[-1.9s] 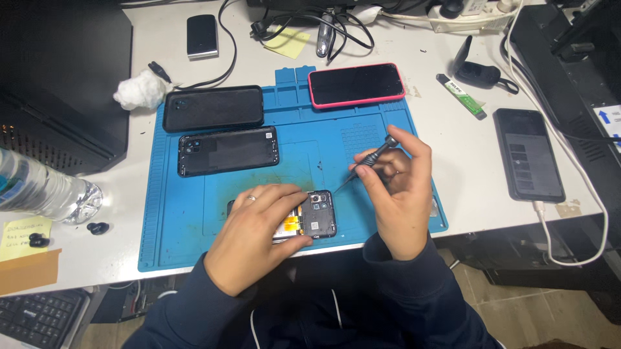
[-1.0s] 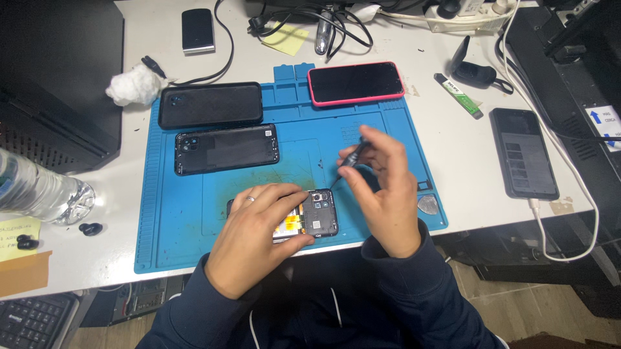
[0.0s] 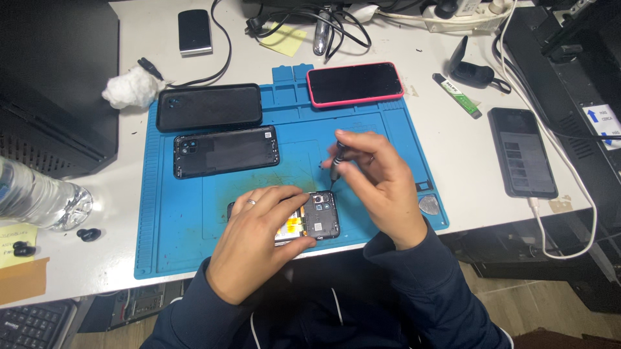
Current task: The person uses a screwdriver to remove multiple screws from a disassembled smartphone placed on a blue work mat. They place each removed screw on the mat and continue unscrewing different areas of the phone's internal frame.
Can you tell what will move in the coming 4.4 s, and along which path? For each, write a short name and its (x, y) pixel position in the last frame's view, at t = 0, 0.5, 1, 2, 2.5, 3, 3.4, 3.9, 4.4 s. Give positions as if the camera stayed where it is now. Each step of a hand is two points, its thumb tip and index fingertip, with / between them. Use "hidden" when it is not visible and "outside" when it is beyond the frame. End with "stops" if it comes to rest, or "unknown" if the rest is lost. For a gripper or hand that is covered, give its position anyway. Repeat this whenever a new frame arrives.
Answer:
right hand: (341, 165)/(337, 137) (338, 165)/(344, 130) (345, 165)/(340, 139) (340, 170)/(344, 141) (334, 174)/(338, 144) (332, 171)/(342, 140) (328, 175)/(324, 152) (347, 170)/(344, 140) (340, 177)/(344, 144)

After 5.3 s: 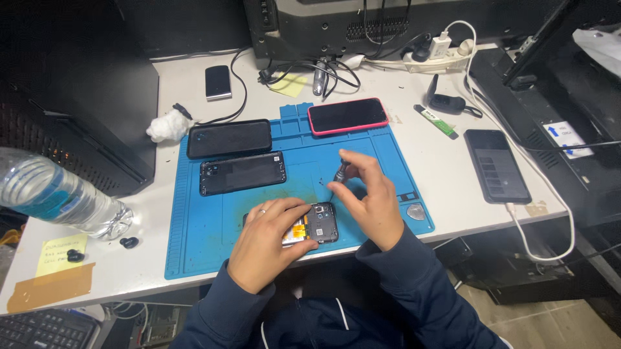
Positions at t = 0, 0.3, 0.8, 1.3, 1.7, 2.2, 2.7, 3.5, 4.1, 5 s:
gray precision screwdriver: (340, 175) (362, 167) (369, 167) (369, 168) (370, 167) (368, 170) (366, 170) (365, 171) (369, 170) (359, 173)
left hand: (318, 243)/(310, 208) (311, 246)/(310, 205) (309, 175)/(311, 172) (316, 179)/(315, 178) (315, 179)/(313, 178) (300, 193)/(302, 189) (299, 205)/(299, 201) (317, 212)/(318, 209) (332, 211)/(331, 213) (320, 225)/(323, 209)
right hand: (332, 185)/(342, 154) (358, 171)/(376, 143) (367, 169)/(389, 141) (368, 170)/(389, 142) (368, 170)/(389, 142) (367, 172)/(388, 141) (365, 172)/(387, 141) (364, 172)/(387, 143) (366, 172)/(387, 146) (356, 177)/(372, 150)

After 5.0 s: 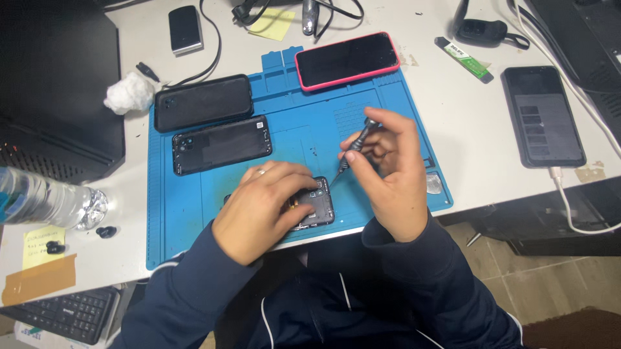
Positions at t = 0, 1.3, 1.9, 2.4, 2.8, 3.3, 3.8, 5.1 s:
gray precision screwdriver: (354, 147) (347, 149) (341, 154) (344, 152) (343, 153) (331, 167) (325, 169) (329, 163)
left hand: (312, 208)/(314, 189) (278, 220)/(273, 197) stops
right hand: (351, 152)/(370, 114) (343, 153)/(356, 117) (339, 159)/(346, 124) (343, 156)/(353, 120) (341, 158)/(349, 122) (342, 164)/(333, 133) (333, 170)/(324, 138) (332, 168)/(327, 136)

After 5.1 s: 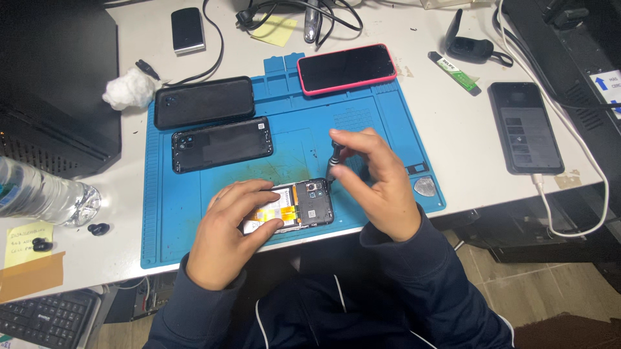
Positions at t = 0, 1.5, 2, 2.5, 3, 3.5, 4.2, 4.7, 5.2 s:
gray precision screwdriver: (334, 163) (335, 165) (334, 171) (334, 173) (333, 173) (332, 171) (341, 172) (341, 168) (357, 162)
right hand: (336, 168)/(334, 137) (336, 171)/(336, 141) (342, 177)/(336, 150) (334, 181)/(338, 147) (337, 180)/(339, 145) (335, 179)/(340, 142) (334, 180)/(351, 145) (334, 175)/(357, 136) (353, 166)/(382, 125)

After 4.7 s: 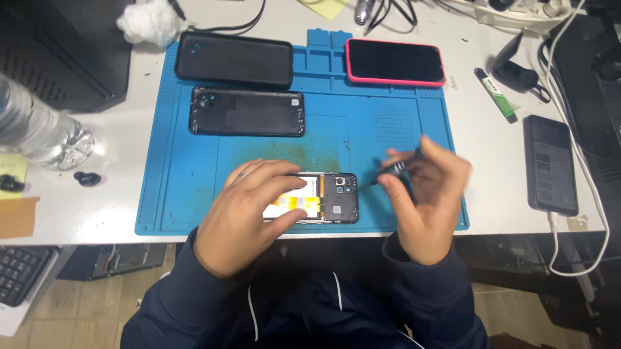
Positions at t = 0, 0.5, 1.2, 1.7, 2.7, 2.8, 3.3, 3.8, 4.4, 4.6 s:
gray precision screwdriver: (394, 170) (409, 166) (449, 173) (455, 176) (444, 181) stops
left hand: (299, 218)/(304, 185) (301, 220)/(305, 184) (304, 224)/(308, 187) (338, 146)/(340, 139) (329, 209)/(331, 206) (322, 224)/(323, 220) (326, 221)/(326, 221) stops
right hand: (382, 175)/(424, 140) (403, 170)/(449, 134) (436, 175)/(483, 145) (454, 177)/(497, 148) (449, 181)/(491, 151) (448, 182)/(493, 152) (448, 181)/(488, 150) stops

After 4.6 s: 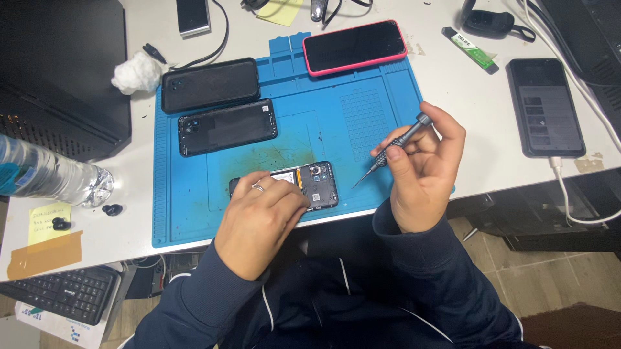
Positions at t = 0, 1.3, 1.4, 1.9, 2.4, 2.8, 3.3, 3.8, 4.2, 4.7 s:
gray precision screwdriver: (393, 147) (388, 147) (388, 146) (382, 148) (311, 167) (309, 170) (309, 170) (305, 179) (300, 184) (298, 184)
left hand: (303, 207)/(303, 207) (301, 208)/(303, 198) (302, 207)/(303, 197) (294, 196)/(299, 193) (294, 215)/(291, 176) stops

